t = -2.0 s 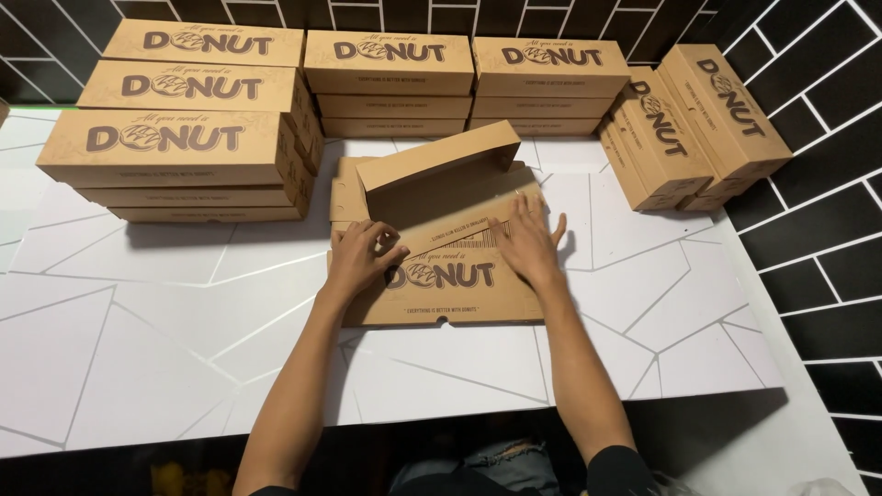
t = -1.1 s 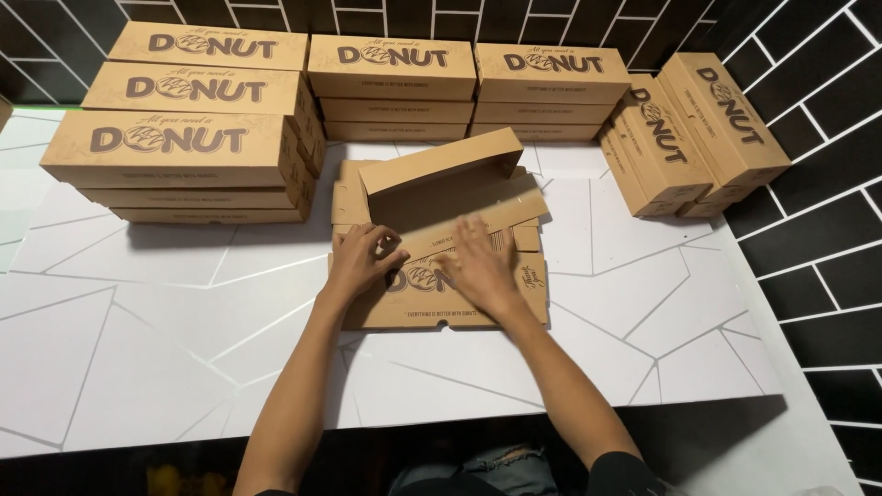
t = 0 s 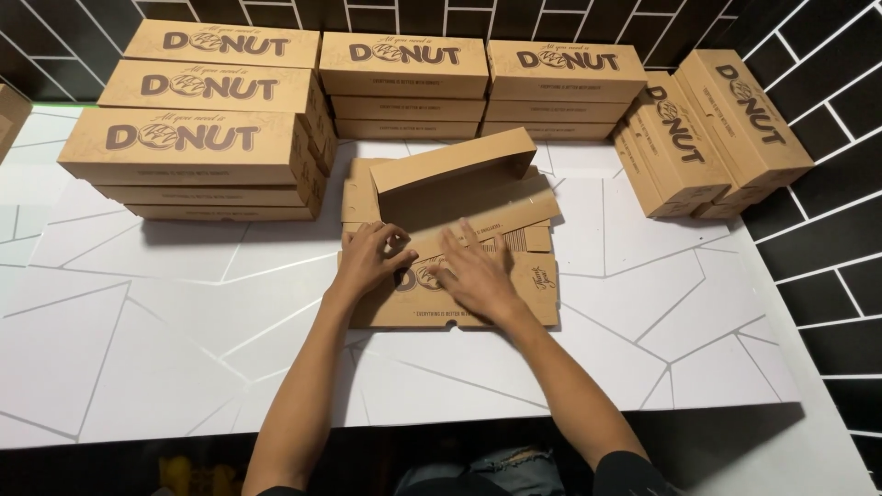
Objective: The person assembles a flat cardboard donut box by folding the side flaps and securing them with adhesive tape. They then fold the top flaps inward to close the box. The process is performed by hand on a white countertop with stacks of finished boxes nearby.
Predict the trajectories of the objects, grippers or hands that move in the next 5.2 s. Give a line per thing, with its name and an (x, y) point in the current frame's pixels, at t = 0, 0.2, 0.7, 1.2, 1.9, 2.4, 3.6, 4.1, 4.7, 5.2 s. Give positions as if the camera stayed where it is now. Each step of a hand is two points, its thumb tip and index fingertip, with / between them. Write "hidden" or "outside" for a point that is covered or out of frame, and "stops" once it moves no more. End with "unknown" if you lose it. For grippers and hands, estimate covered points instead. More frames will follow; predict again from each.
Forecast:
right hand: (424, 266)/(440, 241) (508, 212)/(528, 204) (406, 274)/(424, 243) (502, 213)/(531, 203) (502, 210)/(526, 202) (395, 288)/(417, 248) (500, 207)/(527, 201) (469, 226)/(488, 207) (408, 271)/(422, 245) (491, 216)/(512, 206)

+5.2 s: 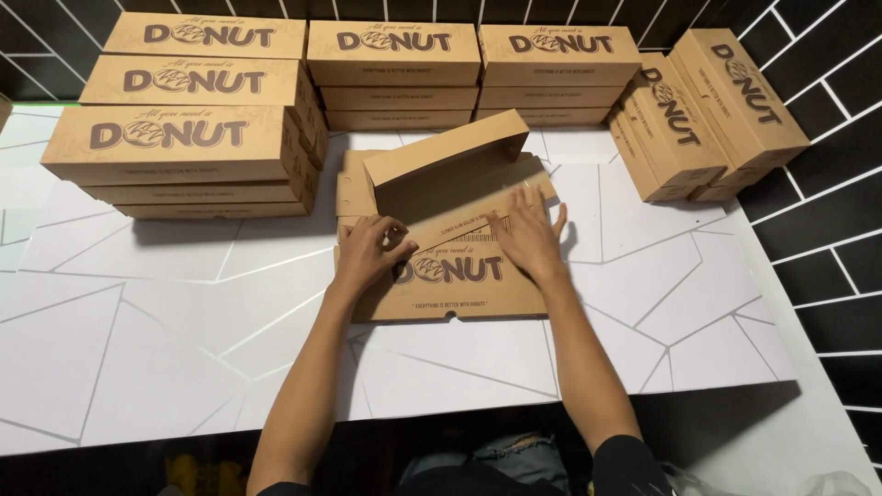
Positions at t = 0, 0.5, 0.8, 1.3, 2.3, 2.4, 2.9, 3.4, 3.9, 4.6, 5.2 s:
right hand: (487, 207)/(508, 196) (486, 210)/(505, 197) (477, 215)/(499, 200) (485, 205)/(500, 196) (520, 202)/(534, 192) (506, 207)/(524, 195) (450, 232)/(465, 212) (457, 231)/(475, 211) (500, 207)/(518, 194) (447, 235)/(459, 216) (414, 261)/(426, 234)

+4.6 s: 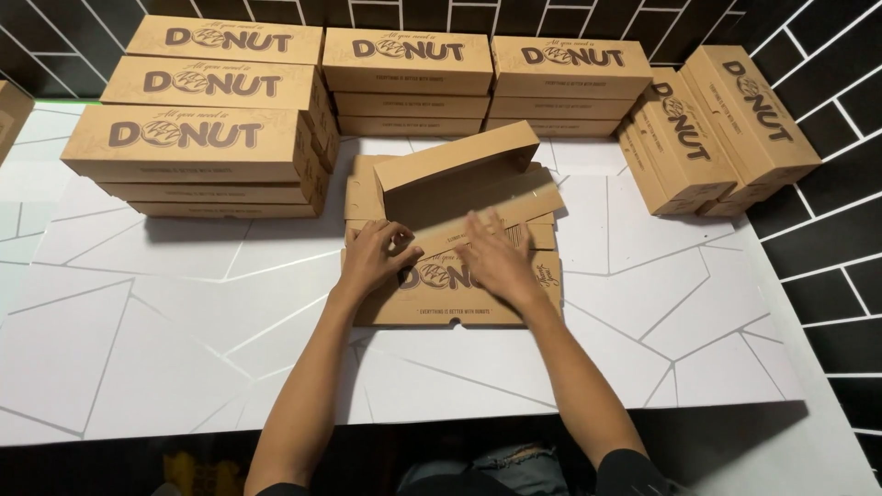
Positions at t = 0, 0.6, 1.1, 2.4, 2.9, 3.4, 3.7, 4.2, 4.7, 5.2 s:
right hand: (455, 241)/(467, 223) (422, 266)/(434, 239) (507, 216)/(529, 205) (454, 241)/(468, 223) (511, 215)/(534, 201) (416, 272)/(428, 242) (513, 209)/(534, 197) (411, 276)/(425, 243) (516, 210)/(537, 200) (416, 270)/(428, 240)

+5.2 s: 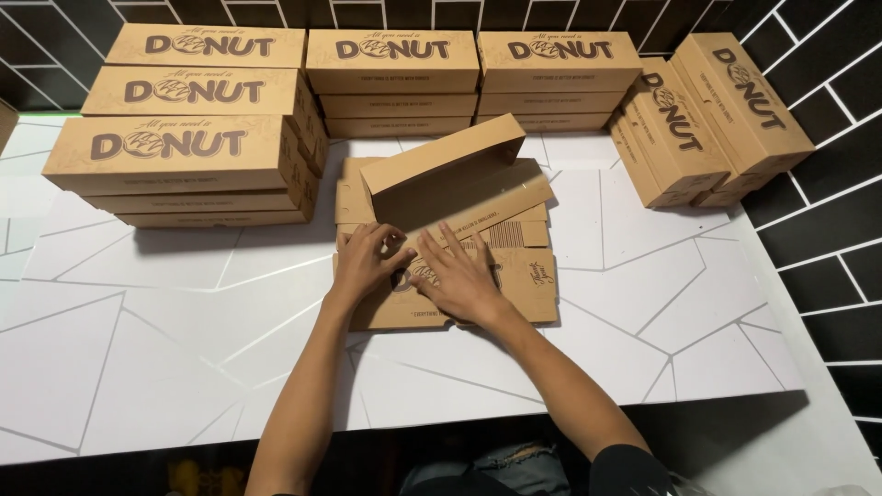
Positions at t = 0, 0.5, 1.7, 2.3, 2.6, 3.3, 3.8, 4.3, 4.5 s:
right hand: (405, 274)/(418, 243) (484, 222)/(507, 203) (401, 287)/(415, 252) (474, 226)/(494, 206) (411, 280)/(424, 247) (457, 242)/(476, 219) (482, 219)/(500, 202) (428, 258)/(444, 231) (411, 272)/(422, 243)

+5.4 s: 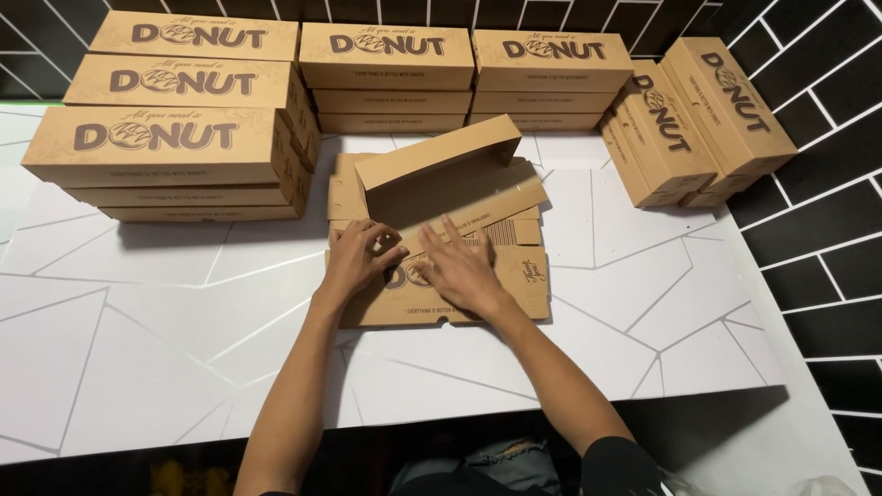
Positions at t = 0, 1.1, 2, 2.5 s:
right hand: (411, 264)/(420, 237) (500, 206)/(515, 197) (502, 208)/(522, 197) (399, 275)/(410, 245)

